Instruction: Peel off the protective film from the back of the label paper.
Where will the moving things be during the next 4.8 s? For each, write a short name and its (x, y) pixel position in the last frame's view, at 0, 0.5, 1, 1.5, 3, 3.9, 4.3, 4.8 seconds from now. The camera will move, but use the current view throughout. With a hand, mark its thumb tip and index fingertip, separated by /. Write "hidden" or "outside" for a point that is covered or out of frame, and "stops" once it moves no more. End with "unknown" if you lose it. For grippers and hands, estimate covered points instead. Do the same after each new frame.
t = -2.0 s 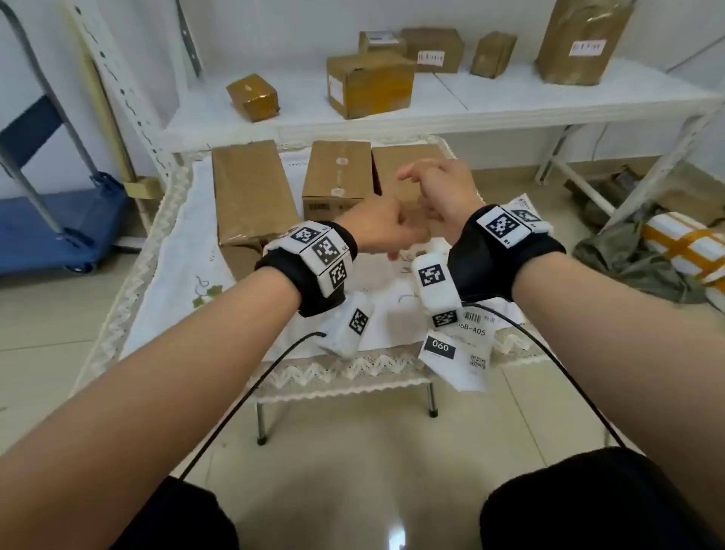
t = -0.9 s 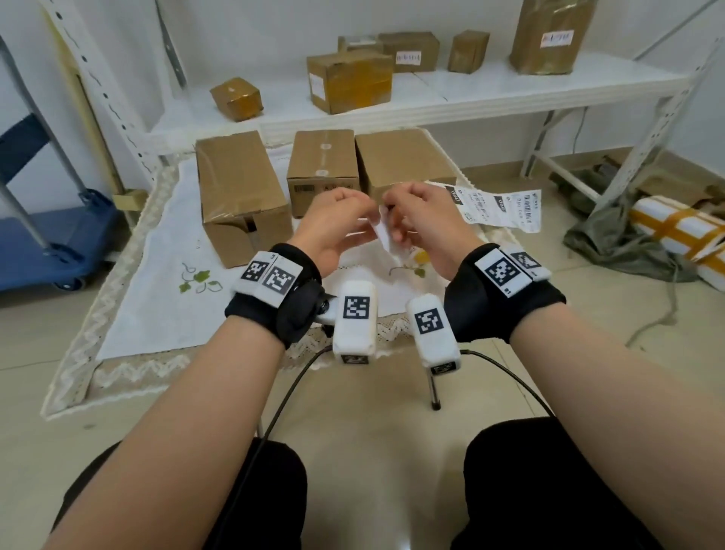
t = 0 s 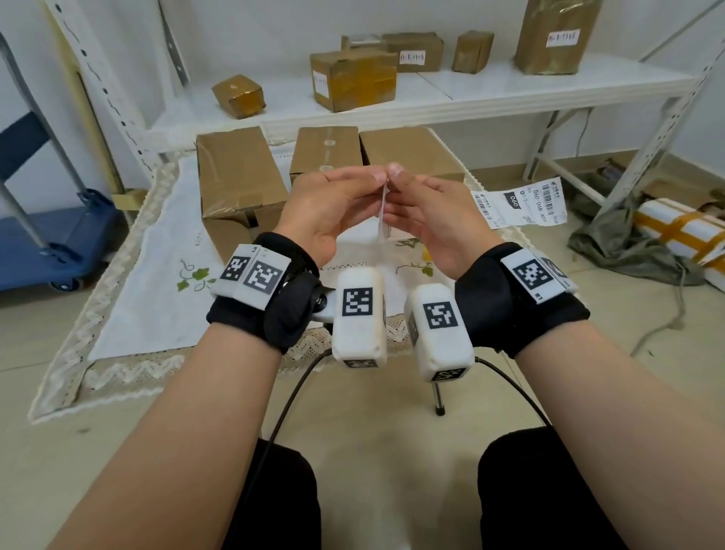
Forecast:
printed shipping label strip: (489, 209) (487, 210) (497, 208) (508, 207) (496, 204) (479, 198) (477, 201) (470, 192)
left hand: (379, 182)/(384, 177) (367, 183)/(371, 176) (379, 182)/(379, 177) (385, 181)/(388, 180) (377, 185)/(382, 183) (363, 188)/(365, 180) (385, 199)/(385, 197) (383, 192)/(382, 194)
right hand: (392, 170)/(385, 188) (380, 180)/(370, 187) (389, 185)/(377, 190) (397, 184)/(387, 188) (401, 191)/(413, 191) (407, 195)/(390, 192) (408, 195)/(395, 192) (382, 186)/(379, 202)

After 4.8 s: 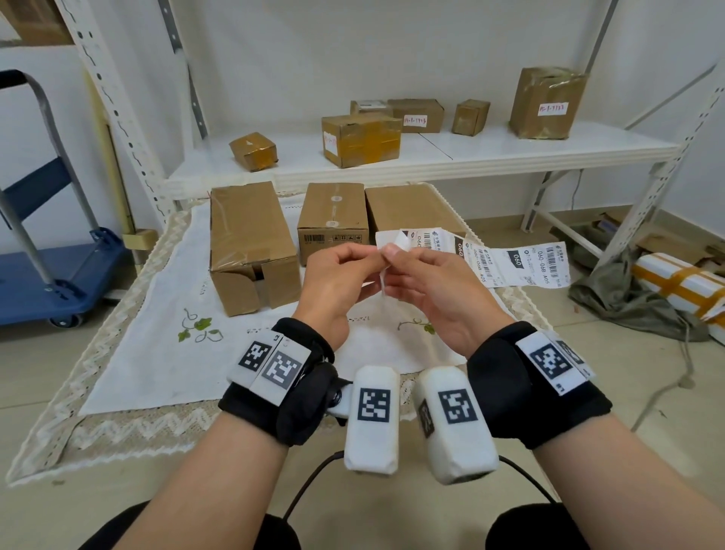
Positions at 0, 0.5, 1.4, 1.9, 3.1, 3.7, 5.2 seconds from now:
printed shipping label strip: (470, 256) (474, 247) (469, 255) (470, 255) (494, 270) (496, 271) (503, 273)
glossy white backing film: hidden (394, 246) (400, 244) (398, 250) (401, 256) (407, 242) (402, 259)
left hand: (386, 253)/(386, 254) (380, 246)/(377, 250) (388, 249)/(389, 258) (382, 248)/(383, 257) (361, 241)/(364, 254) (396, 267)/(390, 260) (384, 254)/(378, 259)
right hand: (386, 248)/(383, 261) (393, 254)/(395, 259) (388, 261)/(390, 255) (394, 265)/(404, 254) (405, 268)/(409, 259) (404, 249)/(398, 255) (409, 277)/(409, 243)

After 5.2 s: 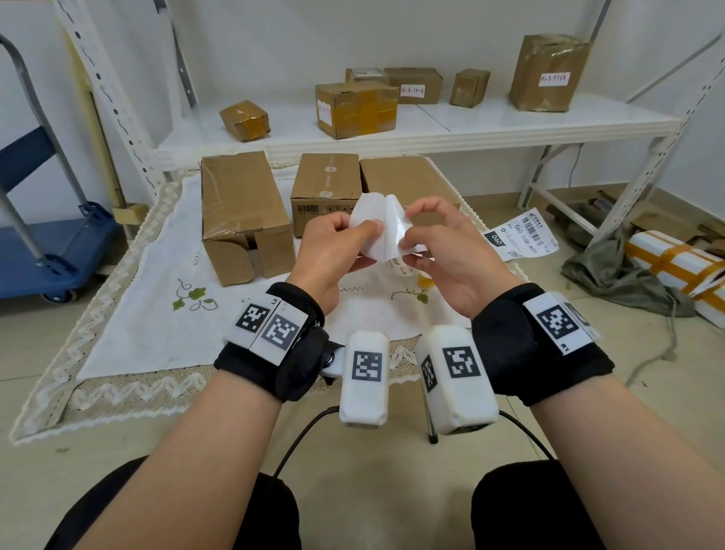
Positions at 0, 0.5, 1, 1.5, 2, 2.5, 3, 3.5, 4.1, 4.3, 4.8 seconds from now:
printed shipping label strip: (495, 240) (497, 240) (498, 241) (500, 240) (506, 241) (505, 246) stops
glossy white backing film: (395, 227) (395, 226) (396, 227) (394, 230) (392, 230) (398, 235) (406, 238) (407, 244) (407, 242) stops
left hand: (377, 223)/(371, 227) (376, 219)/(368, 226) (371, 220)/(365, 228) (368, 220)/(359, 225) (359, 216)/(350, 218) (373, 223)/(356, 222) (390, 227)/(370, 217) (382, 225)/(374, 221) (369, 222)/(362, 222) (364, 222)/(358, 221) (359, 214)/(352, 214)
right hand: (402, 245)/(403, 211) (401, 248)/(388, 213) (405, 242)/(391, 208) (404, 247)/(401, 213) (402, 247)/(402, 226) (407, 253)/(389, 215) (407, 243)/(390, 203) (394, 237)/(394, 241) (398, 239)/(403, 238) (400, 238)/(405, 237) (404, 232)/(407, 233)

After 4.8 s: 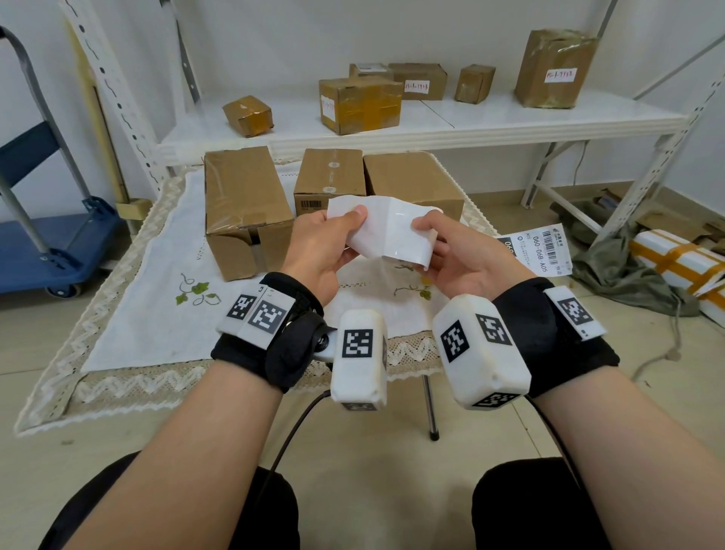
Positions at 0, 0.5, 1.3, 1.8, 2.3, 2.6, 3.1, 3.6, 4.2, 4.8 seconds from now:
printed shipping label strip: (510, 247) (515, 246) (509, 247) (506, 244) (510, 243) (511, 242) (513, 241) (439, 264) stops
glossy white backing film: (410, 232) (416, 225) (406, 213) (411, 218) (418, 217) (421, 217) (427, 218) (432, 218) (437, 219) (447, 219)
left hand: (362, 209)/(356, 210) (398, 228)/(384, 223) (391, 230)/(372, 219) (389, 233)/(372, 221) (389, 234)/(373, 221) (387, 236)/(371, 222) (384, 234)/(370, 221) (381, 233)/(367, 223) (377, 231)/(359, 223) (374, 231)/(359, 224)
right hand: (408, 228)/(410, 229) (413, 214)/(410, 224) (389, 237)/(397, 226) (403, 240)/(410, 230) (415, 235)/(426, 226) (419, 232)/(434, 222) (425, 229)/(437, 219) (434, 227)/(444, 219) (442, 225)/(453, 220) (452, 225)/(464, 221)

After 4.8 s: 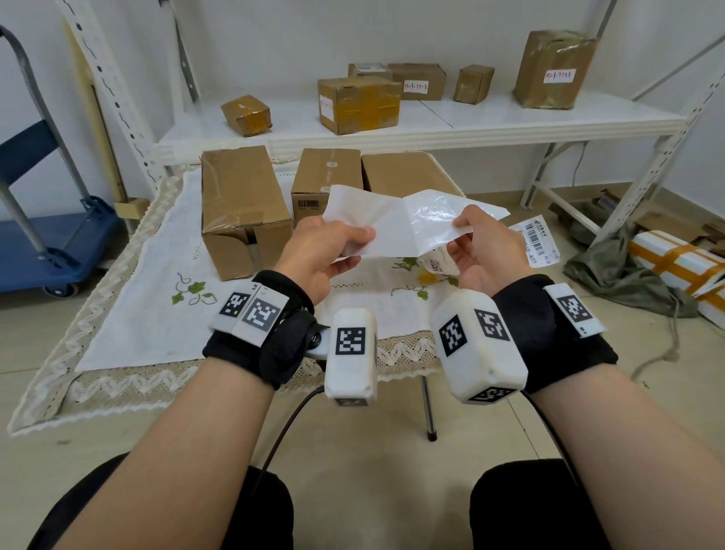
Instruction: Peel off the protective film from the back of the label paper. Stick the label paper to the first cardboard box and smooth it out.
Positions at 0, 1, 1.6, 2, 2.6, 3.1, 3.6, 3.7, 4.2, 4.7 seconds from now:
printed shipping label strip: (437, 263) (444, 265) (444, 264) (439, 266) (429, 254) (439, 262) (437, 259) (435, 259) (403, 260) (403, 260)
glossy white backing film: (444, 219) (453, 222) (457, 225) (460, 223) (480, 205) (487, 199) (485, 197) (479, 199) (456, 193) (391, 182)
left hand: (371, 231)/(356, 224) (369, 234)/(353, 223) (365, 232)/(351, 222) (360, 234)/(344, 219) (340, 220)/(330, 210) (424, 239)/(386, 221) (335, 188)/(291, 170) (336, 204)/(307, 181) (342, 235)/(339, 247) (271, 185)/(235, 164)
right hand: (449, 225)/(461, 221) (465, 227)/(480, 227) (468, 227)/(483, 222) (476, 231)/(484, 227) (495, 217)/(492, 217) (500, 210)/(495, 212) (504, 201)/(499, 207) (497, 203)/(494, 208) (458, 202)/(461, 206) (401, 188)/(397, 195)

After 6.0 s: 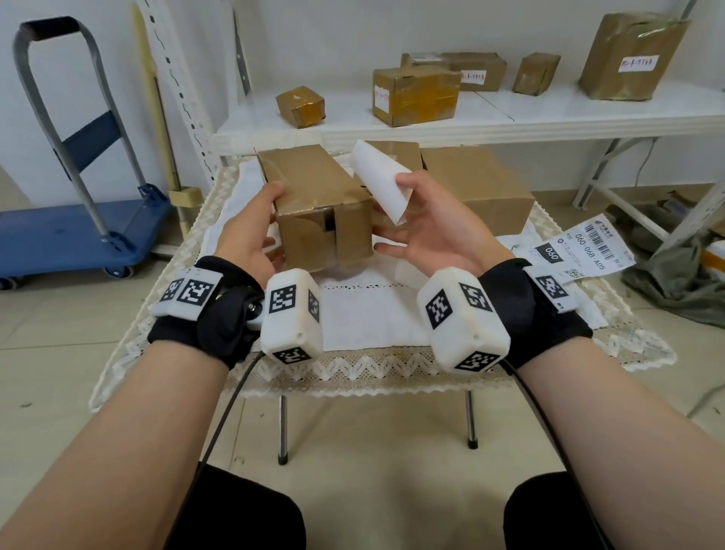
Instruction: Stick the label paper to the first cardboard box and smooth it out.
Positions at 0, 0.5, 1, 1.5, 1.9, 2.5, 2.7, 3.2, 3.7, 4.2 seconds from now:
glossy white backing film: (382, 178) (394, 184) (390, 185) (399, 201) (398, 171) (334, 199) (334, 205) (343, 208) (343, 197) (329, 210)
long taped cardboard box: (316, 204) (305, 233) (325, 261) (344, 281) (329, 286) stops
left hand: (294, 183)/(292, 210) (273, 222)/(288, 232) (286, 252)/(302, 247) (307, 257)/(310, 269) (283, 219)/(270, 223) (300, 181)/(308, 191) (309, 188)/(312, 194) (306, 208)/(314, 201) (299, 208)/(313, 197) (284, 204)/(306, 200)
right hand: (392, 182)/(381, 184) (405, 189)/(388, 194) (401, 193)/(384, 193) (412, 205)/(396, 207) (413, 171)/(393, 174) (348, 235)/(337, 204) (352, 239)/(342, 211) (360, 241)/(345, 208) (385, 212)/(349, 194) (358, 224)/(338, 189)

